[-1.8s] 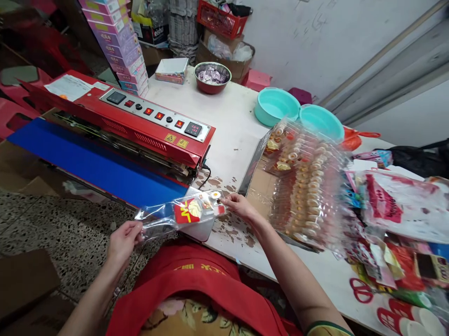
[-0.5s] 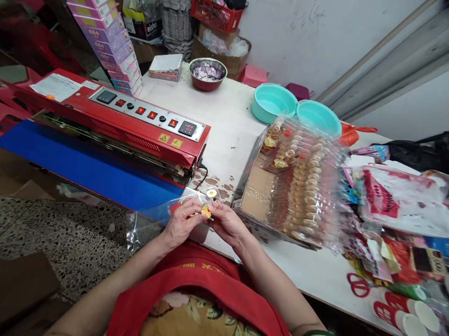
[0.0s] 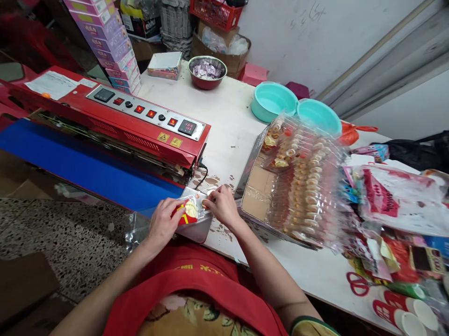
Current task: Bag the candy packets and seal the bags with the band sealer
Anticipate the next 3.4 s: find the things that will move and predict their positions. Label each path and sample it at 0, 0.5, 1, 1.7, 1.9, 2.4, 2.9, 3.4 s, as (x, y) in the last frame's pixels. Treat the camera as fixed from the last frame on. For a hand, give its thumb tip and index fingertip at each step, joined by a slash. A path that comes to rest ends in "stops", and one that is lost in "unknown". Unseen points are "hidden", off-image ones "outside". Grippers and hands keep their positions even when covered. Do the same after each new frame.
clear bag of fries-shaped candy: (188, 212) (191, 212) (191, 210) (187, 211) (185, 211) (177, 226) stops
left hand: (183, 207)/(185, 202) (187, 213)/(187, 205) (196, 205)/(202, 193) (203, 195)/(204, 195) (199, 190)/(199, 192) (193, 186)/(191, 178) (186, 199)/(181, 181) (187, 179)/(183, 183)
right hand: (207, 201)/(209, 202) (209, 199)/(214, 185) (204, 200)/(216, 183) (200, 196)/(208, 181) (209, 190)/(205, 182) (200, 196)/(200, 200) (200, 191)/(200, 192) (195, 191)/(197, 190)

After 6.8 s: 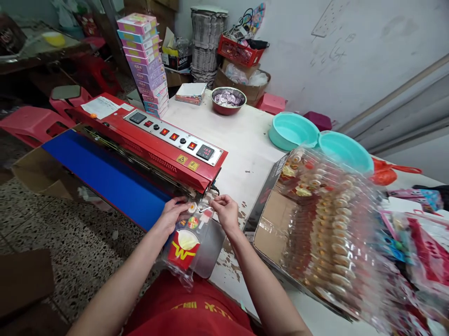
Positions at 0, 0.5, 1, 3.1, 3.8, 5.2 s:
clear bag of fries-shaped candy: (307, 183) (330, 184) (346, 176) hidden (62, 150) hidden
clear bag of fries-shaped candy: hidden hidden hidden (364, 147) (210, 255) hidden
right hand: (209, 199)/(215, 200) (314, 187)/(324, 178) (350, 181)/(353, 187) (346, 148)/(346, 151) (228, 219)/(229, 215) (354, 179)/(353, 181)

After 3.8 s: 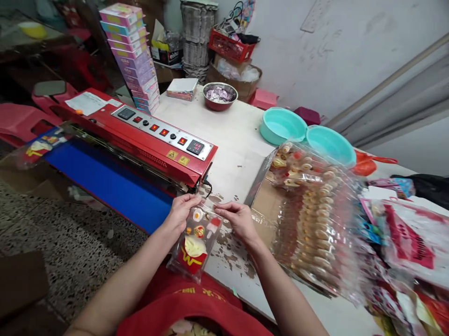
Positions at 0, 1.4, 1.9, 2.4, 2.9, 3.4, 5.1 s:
clear bag of fries-shaped candy: (195, 243) hidden (50, 152) (50, 152) hidden hidden hidden
clear bag of fries-shaped candy: hidden (341, 153) (221, 230) (175, 245) (176, 241) (177, 240) hidden
left hand: (205, 198)/(201, 200) (185, 210)/(182, 203) (224, 217)/(216, 192) (197, 196)/(195, 197) (194, 215)/(187, 201) (194, 210)/(184, 194) (190, 212)/(190, 203)
right hand: (216, 210)/(217, 207) (331, 168)/(330, 170) (250, 201)/(249, 199) (207, 211)/(209, 207) (204, 207)/(208, 204) (202, 207)/(206, 203) (362, 156)/(362, 159)

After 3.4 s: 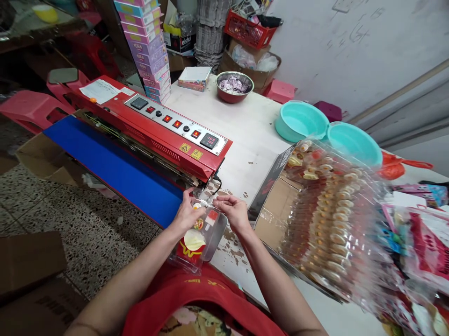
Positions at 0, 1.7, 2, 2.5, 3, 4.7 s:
clear bag of fries-shaped candy: (195, 237) hidden (102, 134) (102, 134) hidden hidden
clear bag of fries-shaped candy: hidden (361, 167) (259, 223) (211, 233) (206, 237) hidden
left hand: (206, 205)/(195, 189) (202, 207)/(202, 199) (261, 217)/(253, 187) (219, 206)/(215, 194) (211, 195)/(209, 195) (202, 209)/(201, 204)
right hand: (215, 203)/(218, 199) (408, 159)/(407, 162) (298, 195)/(298, 195) (233, 201)/(233, 201) (225, 204)/(225, 203) (368, 145)/(367, 147)

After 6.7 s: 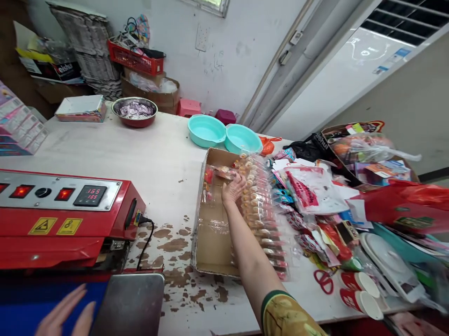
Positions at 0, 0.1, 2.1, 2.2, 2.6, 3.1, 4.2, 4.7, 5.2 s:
clear bag of fries-shaped candy: (224, 174) (223, 171) (167, 319) (150, 325) outside outside outside outside outside
right hand: (228, 182)/(237, 174) (233, 175)/(232, 164) unknown

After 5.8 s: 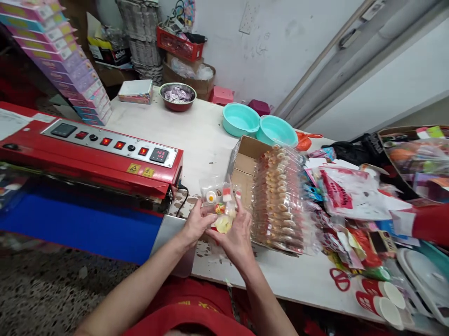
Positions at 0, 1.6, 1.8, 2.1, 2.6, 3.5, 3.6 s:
clear bag of fries-shaped candy: (221, 213) (101, 223) (101, 223) (101, 223) (101, 223) hidden hidden
clear bag of fries-shaped candy: hidden (234, 207) (235, 200) (248, 197) (187, 251) (150, 258) (147, 254)
left hand: (220, 217)/(213, 199) (137, 213)/(117, 204) (155, 216)/(142, 205) (198, 219)/(189, 205) (185, 247)/(186, 224) (160, 206)/(158, 208) (158, 210)/(154, 209)
right hand: (214, 221)/(243, 195) (226, 200)/(241, 196) (223, 207)/(242, 197) (233, 209)/(259, 189) (203, 212)/(205, 206) (171, 212)/(179, 207) (169, 208)/(178, 203)

